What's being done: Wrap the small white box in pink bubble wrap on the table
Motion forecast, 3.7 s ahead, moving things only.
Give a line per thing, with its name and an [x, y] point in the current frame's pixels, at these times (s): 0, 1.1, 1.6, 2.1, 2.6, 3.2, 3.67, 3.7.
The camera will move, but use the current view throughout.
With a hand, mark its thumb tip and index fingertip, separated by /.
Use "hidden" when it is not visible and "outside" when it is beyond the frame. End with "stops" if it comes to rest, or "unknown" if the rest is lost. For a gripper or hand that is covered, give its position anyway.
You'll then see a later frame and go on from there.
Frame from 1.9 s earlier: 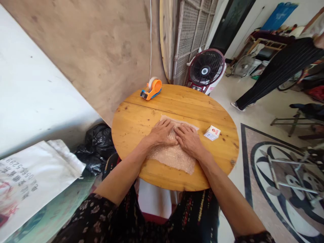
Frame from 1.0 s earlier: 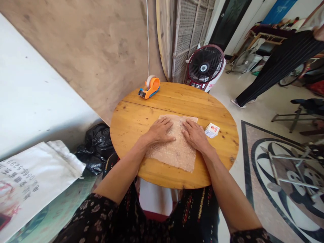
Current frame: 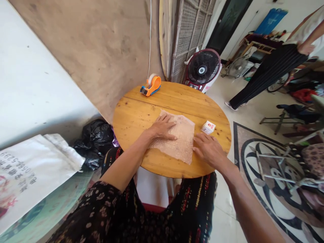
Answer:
left hand: [177, 140]/[176, 124] [174, 137]/[175, 123] [176, 139]/[177, 121] [176, 139]/[176, 123] [162, 144]/[161, 130] [174, 132]/[180, 122] [175, 139]/[174, 121] [175, 139]/[174, 121]
right hand: [193, 145]/[192, 139] [174, 142]/[170, 141] [178, 126]/[175, 119] [178, 126]/[176, 119] [178, 126]/[176, 119] stops

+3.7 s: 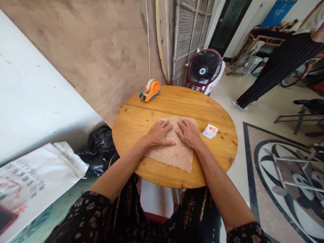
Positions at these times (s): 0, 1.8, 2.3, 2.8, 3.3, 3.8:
small white box: [210, 132] [216, 123] [147, 122] [162, 129] [175, 135] [169, 127]
left hand: [174, 144]/[173, 126] [173, 140]/[176, 126] [176, 120]/[177, 114] [175, 142]/[175, 124] [176, 144]/[175, 126] [176, 143]/[176, 124]
right hand: [177, 130]/[178, 122] [211, 122]/[216, 112] [145, 118]/[146, 116] [159, 126]/[161, 127] [174, 131]/[177, 131] [165, 123]/[166, 126]

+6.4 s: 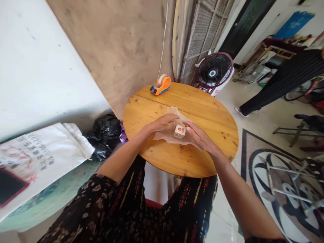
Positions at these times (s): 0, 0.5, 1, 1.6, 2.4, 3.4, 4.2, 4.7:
pink bubble wrap sheet: [175, 132] [181, 126] [182, 130] [184, 135] [178, 138] [182, 129] [181, 133] [181, 134]
right hand: [187, 128]/[181, 123] [190, 126]/[188, 118] [187, 132]/[187, 130] [191, 126]/[186, 126] [181, 134]/[178, 126] [187, 123]/[183, 132] [186, 131]/[187, 134] [188, 133]/[185, 131]

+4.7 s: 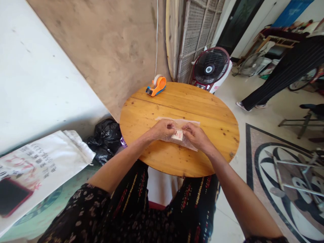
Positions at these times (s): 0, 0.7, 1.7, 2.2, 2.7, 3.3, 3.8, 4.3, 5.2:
pink bubble wrap sheet: [178, 133] [177, 130] [172, 131] [173, 133] [174, 133] [177, 133] [178, 132] [180, 133] [186, 135]
left hand: [174, 132]/[174, 132] [175, 131]/[177, 128] [166, 133]/[159, 132] [167, 135]/[163, 135] [168, 133]/[166, 133] [174, 132]/[174, 133] [177, 131]/[176, 133] [177, 137]/[180, 138] [175, 140]/[176, 140]
right hand: [185, 132]/[182, 130] [180, 135]/[176, 134] [179, 137]/[177, 138] [180, 137]/[177, 138] [180, 137]/[178, 138] [179, 137]/[178, 139] [179, 137]/[177, 139] [180, 137]/[179, 136] [195, 139]/[195, 135]

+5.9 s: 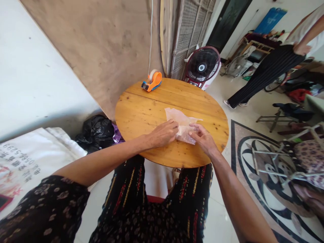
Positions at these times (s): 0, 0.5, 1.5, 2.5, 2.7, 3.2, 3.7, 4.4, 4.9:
pink bubble wrap sheet: [184, 127] [184, 128] [183, 126] [176, 122] [176, 118] [179, 121] [179, 121] [182, 121] [182, 120]
left hand: [174, 134]/[175, 134] [176, 134]/[180, 135] [174, 134]/[182, 130] [176, 135]/[178, 130] [179, 131]/[177, 131] [176, 130]/[177, 133] [176, 130]/[176, 133] [178, 130]/[176, 133] [179, 129]/[175, 131]
right hand: [188, 132]/[189, 127] [187, 130]/[187, 130] [185, 125]/[186, 121] [181, 128]/[179, 117] [183, 129]/[179, 116] [187, 123]/[186, 111] [184, 114]/[185, 115] [179, 112]/[182, 112] [179, 109]/[184, 112]

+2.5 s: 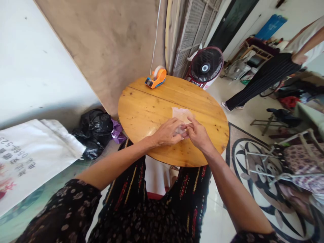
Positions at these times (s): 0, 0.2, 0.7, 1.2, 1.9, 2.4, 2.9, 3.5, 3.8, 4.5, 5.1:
left hand: [182, 134]/[184, 129] [185, 130]/[183, 131] [181, 130]/[182, 133] [181, 130]/[181, 133] [183, 129]/[181, 132] [184, 129]/[180, 130] stops
right hand: [187, 128]/[185, 117] [188, 129]/[184, 115] [193, 124]/[193, 111] [189, 114]/[190, 115] [184, 111]/[186, 112] [184, 109]/[188, 111] [185, 104]/[188, 111] [188, 105]/[188, 107] [196, 115]/[198, 114] [184, 113]/[187, 118] [182, 108]/[183, 115]

